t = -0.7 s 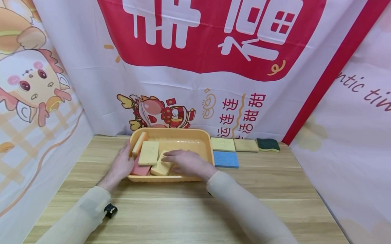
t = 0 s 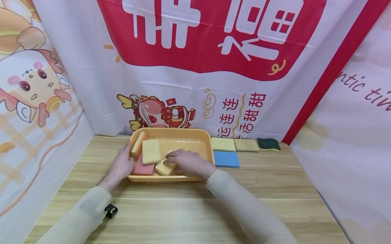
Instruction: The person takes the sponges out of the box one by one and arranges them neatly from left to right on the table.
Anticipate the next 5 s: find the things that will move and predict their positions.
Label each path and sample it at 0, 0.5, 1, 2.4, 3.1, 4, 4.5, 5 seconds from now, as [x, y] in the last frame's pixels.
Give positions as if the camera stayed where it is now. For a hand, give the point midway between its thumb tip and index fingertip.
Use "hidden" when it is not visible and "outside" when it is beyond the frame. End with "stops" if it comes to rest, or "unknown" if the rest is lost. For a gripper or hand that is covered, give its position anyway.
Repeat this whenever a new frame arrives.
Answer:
yellow wavy sponge: [166, 165] [178, 166] [181, 165] [182, 158] [194, 147] [226, 145] [240, 149] [247, 152]
right hand: [166, 168] [177, 168] [179, 167] [181, 159] [195, 149] [227, 149] [240, 153] [247, 156]

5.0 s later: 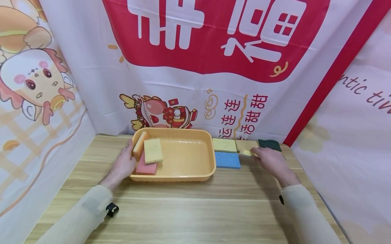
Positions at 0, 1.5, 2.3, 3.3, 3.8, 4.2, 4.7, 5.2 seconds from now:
yellow sponge with green backing: [153, 150] [153, 150] [153, 150] [153, 150] [153, 151] [154, 156] [157, 160] [168, 159]
right hand: [249, 157] [228, 154] [194, 153] [160, 153] [153, 153] [154, 156] [159, 157] [170, 158]

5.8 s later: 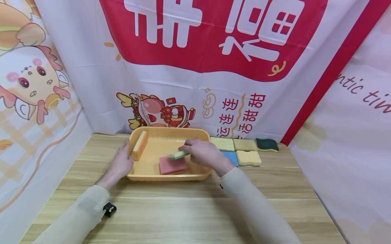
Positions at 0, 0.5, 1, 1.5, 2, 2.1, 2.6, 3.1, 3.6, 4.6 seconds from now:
yellow sponge with green backing: [179, 155] [192, 144] [212, 142] [231, 142] [248, 144] [251, 144] [263, 148] [269, 151] [269, 155] [269, 158]
right hand: [182, 152] [196, 145] [215, 144] [233, 144] [250, 144] [252, 145] [264, 149] [272, 153] [272, 156] [267, 158]

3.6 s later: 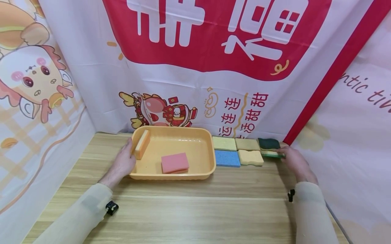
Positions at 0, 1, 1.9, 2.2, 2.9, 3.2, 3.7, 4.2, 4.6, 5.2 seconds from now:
right hand: [275, 156] [270, 158] [236, 147] [223, 146] [196, 151] [184, 155] [170, 162] [168, 164] [169, 159] [177, 155]

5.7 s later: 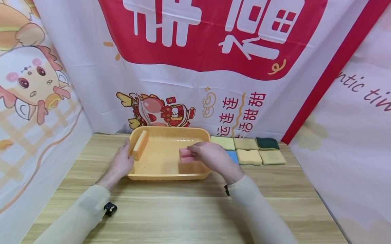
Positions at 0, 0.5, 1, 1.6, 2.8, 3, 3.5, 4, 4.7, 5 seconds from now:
pink sponge: [189, 155] [203, 153] [213, 156] [222, 160] [224, 178] [223, 178] [222, 174] [225, 173] stops
right hand: [186, 151] [201, 150] [211, 155] [221, 162] [221, 177] [221, 178] [218, 173] [216, 164] [187, 157] [179, 155]

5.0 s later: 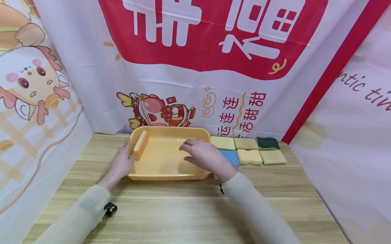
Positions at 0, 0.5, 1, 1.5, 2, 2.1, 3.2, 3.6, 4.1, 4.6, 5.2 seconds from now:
yellow sponge with orange backing: [141, 144] [141, 144] [141, 144] [141, 144] [140, 145] [140, 145] [147, 156] [149, 159] [153, 158] [157, 161] [162, 159]
right hand: [179, 155] [167, 155] [153, 154] [144, 149] [140, 147] [139, 147] unknown

